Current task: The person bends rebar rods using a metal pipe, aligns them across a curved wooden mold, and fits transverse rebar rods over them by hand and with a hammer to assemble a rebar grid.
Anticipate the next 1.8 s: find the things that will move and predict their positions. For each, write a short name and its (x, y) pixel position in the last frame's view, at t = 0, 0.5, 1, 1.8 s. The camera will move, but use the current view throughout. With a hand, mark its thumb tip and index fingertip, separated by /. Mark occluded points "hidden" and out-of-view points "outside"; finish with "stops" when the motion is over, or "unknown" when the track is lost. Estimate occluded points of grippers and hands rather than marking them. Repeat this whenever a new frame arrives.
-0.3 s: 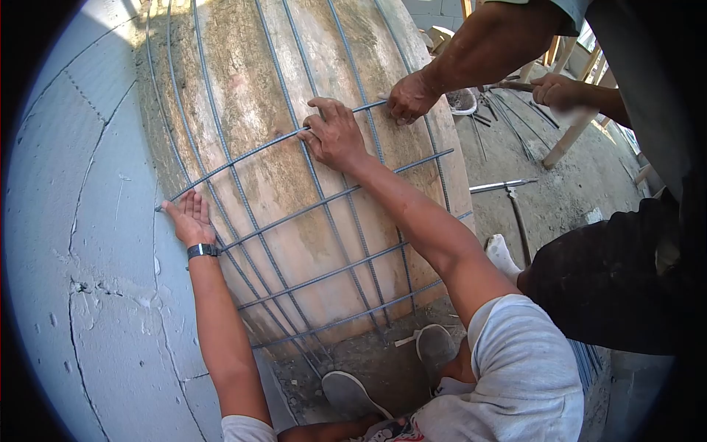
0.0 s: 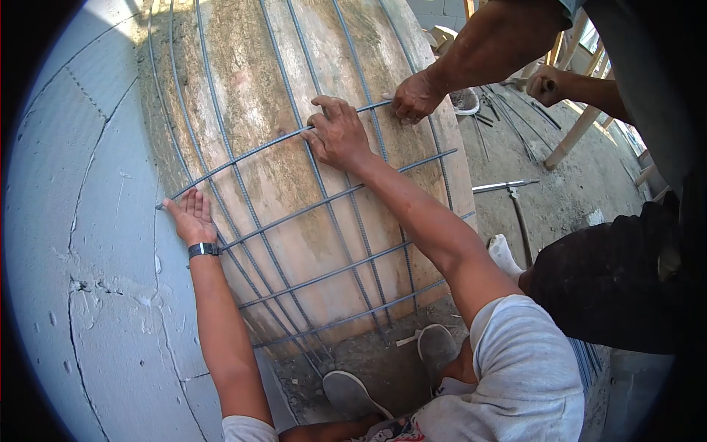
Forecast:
short steel rebar rod: (271, 143) (270, 144) (255, 150) (259, 149)
left hand: (162, 200)/(189, 190) (162, 201)/(182, 192) (163, 201)/(169, 196) (168, 198)/(174, 195)

